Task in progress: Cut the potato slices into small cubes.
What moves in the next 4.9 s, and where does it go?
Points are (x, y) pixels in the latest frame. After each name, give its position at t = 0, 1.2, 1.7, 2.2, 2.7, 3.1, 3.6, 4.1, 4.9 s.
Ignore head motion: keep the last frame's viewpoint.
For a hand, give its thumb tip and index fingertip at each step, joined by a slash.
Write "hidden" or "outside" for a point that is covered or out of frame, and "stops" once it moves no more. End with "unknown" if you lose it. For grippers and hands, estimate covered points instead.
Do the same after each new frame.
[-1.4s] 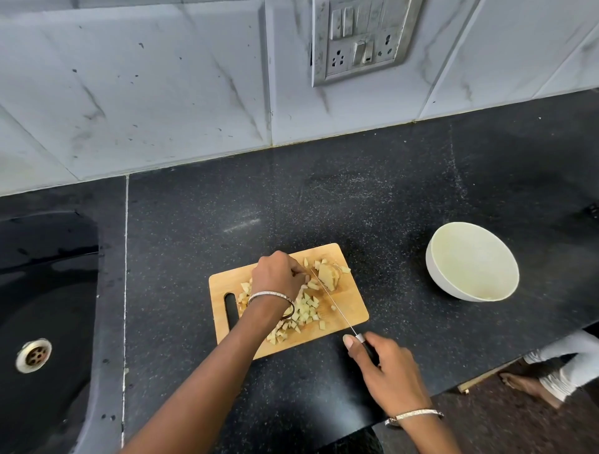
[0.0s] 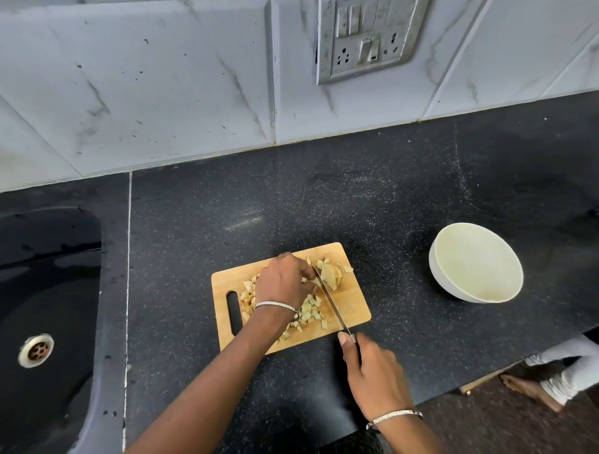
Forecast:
black-handled kitchen knife: (343, 321) (347, 317) (337, 321) (335, 324) (346, 336) (351, 323) (349, 320) (339, 311) (348, 319)
left hand: (317, 283)/(314, 275) (320, 283)/(310, 277) (307, 277)/(308, 277) (304, 280)/(308, 281) (303, 279)/(307, 280) (300, 272)/(305, 273) (302, 258)/(311, 254) (304, 265)/(305, 264) (298, 262)/(297, 267)
right hand: (341, 333)/(353, 360) (352, 333)/(361, 360) (340, 334)/(348, 361) (332, 331)/(339, 352) (350, 348)/(356, 360) (353, 331)/(367, 353) (354, 336)/(372, 361) (339, 321)/(353, 347) (354, 331)/(362, 360)

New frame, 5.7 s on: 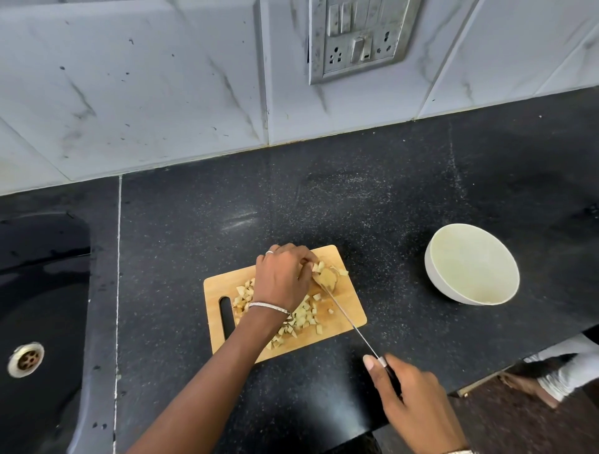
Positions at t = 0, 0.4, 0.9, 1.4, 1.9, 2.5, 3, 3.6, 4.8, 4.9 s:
black-handled kitchen knife: (364, 339) (364, 345) (370, 334) (354, 338) (375, 338) (365, 331) (349, 318) (352, 317) (343, 318) (348, 316)
left hand: (308, 262)/(316, 260) (309, 265)/(313, 265) (318, 282)/(310, 270) (302, 282)/(303, 277) (318, 295)/(305, 285) (306, 283)/(305, 274) (306, 283)/(299, 283) (318, 288)/(305, 277) (312, 288)/(301, 270) (313, 288)/(303, 269)
right hand: (374, 359)/(388, 383) (373, 363)/(393, 385) (376, 351)/(385, 372) (359, 350)/(381, 377) (380, 357)/(402, 384) (367, 348)/(375, 368) (354, 333)/(356, 352) (355, 331)/(361, 353) (349, 329)/(356, 356) (353, 323)/(359, 350)

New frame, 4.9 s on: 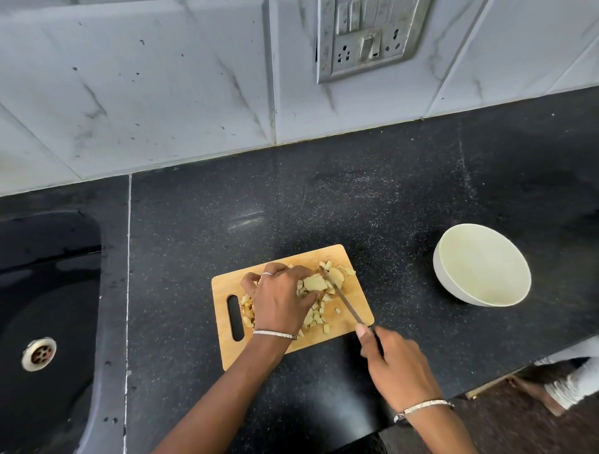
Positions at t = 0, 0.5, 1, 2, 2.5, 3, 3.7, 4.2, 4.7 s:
black-handled kitchen knife: (356, 315) (343, 316) (343, 321) (336, 317) (340, 315) (334, 317) (346, 326) (368, 327) (353, 321)
left hand: (321, 287)/(311, 269) (322, 286)/(313, 274) (321, 286)/(313, 275) (315, 286)/(307, 280) (319, 287)/(309, 277) (307, 280)/(305, 273) (307, 280)/(303, 274) (326, 282)/(321, 265) (319, 285)/(310, 276)
right hand: (361, 323)/(367, 350) (347, 325)/(355, 353) (345, 335)/(353, 353) (337, 327)/(342, 341) (346, 330)/(354, 359) (336, 328)/(346, 354) (352, 337)/(364, 362) (372, 339)/(386, 363) (356, 332)/(369, 356)

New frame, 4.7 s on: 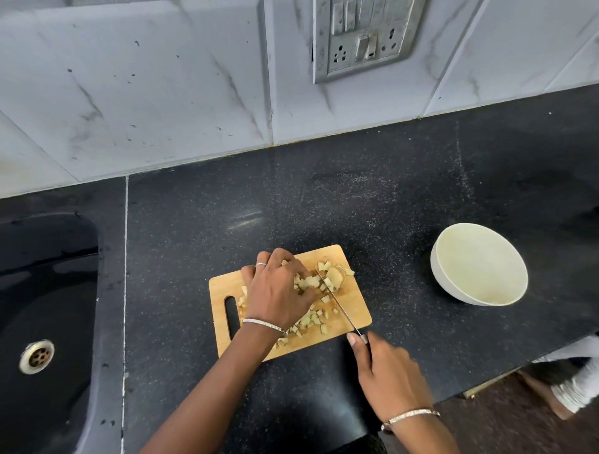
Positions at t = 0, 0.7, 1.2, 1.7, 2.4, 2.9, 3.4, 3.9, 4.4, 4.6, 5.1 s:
black-handled kitchen knife: (350, 321) (346, 333) (355, 340) (349, 347) (359, 334) (353, 333) (347, 331) (350, 341) (378, 342) (375, 343) (356, 331)
left hand: (316, 285)/(307, 276) (304, 286)/(312, 273) (317, 300)/(318, 294) (317, 298)/(315, 295) (321, 291)/(320, 285) (319, 291)/(318, 287) (318, 294)/(317, 294) (311, 282)/(319, 278) (332, 281)/(326, 273) (328, 285)/(322, 282) (323, 291)/(319, 289)
right hand: (353, 332)/(367, 357) (350, 345)/(364, 372) (364, 355)/(373, 383) (351, 359)/(360, 366) (368, 349)/(370, 380) (360, 347)/(366, 374) (347, 343)/(361, 366) (353, 355)/(370, 379) (382, 358)/(402, 387) (378, 358)/(397, 388) (357, 343)/(373, 374)

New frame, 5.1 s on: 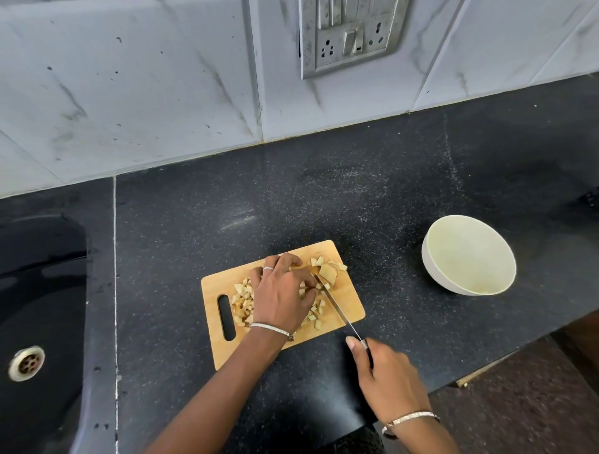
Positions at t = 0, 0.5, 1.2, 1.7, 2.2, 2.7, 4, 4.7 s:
black-handled kitchen knife: (350, 325) (356, 326) (345, 327) (351, 317) (353, 318) (357, 326) (339, 306) (329, 307)
left hand: (316, 286)/(312, 284) (315, 282)/(311, 281) (310, 282)/(309, 282) (298, 276)/(300, 271) (294, 260)/(299, 256) (310, 256)/(328, 241) (315, 267)/(306, 256) (312, 264)/(311, 257)
right hand: (351, 336)/(367, 366) (361, 338)/(374, 370) (345, 338)/(357, 352) (354, 327)/(369, 355) (357, 330)/(374, 357) (361, 339)/(384, 365) (341, 321)/(338, 341) (326, 319)/(325, 335)

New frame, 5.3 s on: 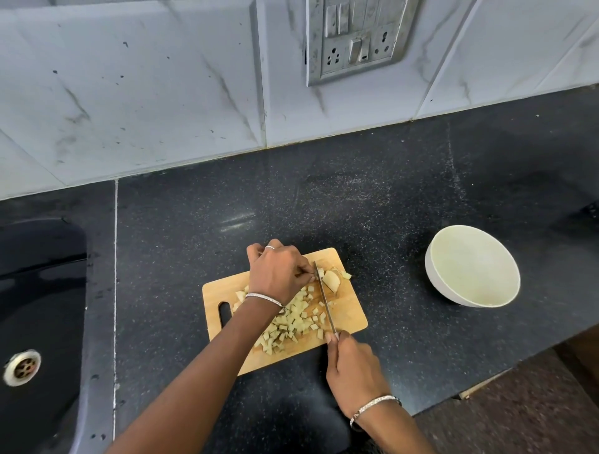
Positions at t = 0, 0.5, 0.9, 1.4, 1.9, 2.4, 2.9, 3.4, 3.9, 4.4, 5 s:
black-handled kitchen knife: (330, 318) (357, 334) (375, 340) (358, 339) (360, 338) (370, 353) (354, 347) (357, 357) (364, 356) (371, 371) (382, 365)
left hand: (309, 270)/(309, 272) (311, 265)/(319, 252) (316, 270)/(317, 274) (304, 263)/(309, 270) (312, 269)/(313, 277) (319, 287)/(316, 288) (322, 294)/(320, 291) (319, 298)/(317, 300) (315, 284)/(318, 277) (343, 282)/(336, 268) (334, 292)/(325, 277)
right hand: (327, 332)/(329, 349) (357, 346)/(368, 369) (372, 357)/(384, 385) (359, 356)/(368, 381) (359, 356)/(365, 380) (369, 374)/(377, 398) (365, 373)/(368, 399) (358, 372)/(369, 391) (367, 373)/(381, 398) (373, 386)/(384, 399) (391, 382)/(408, 399)

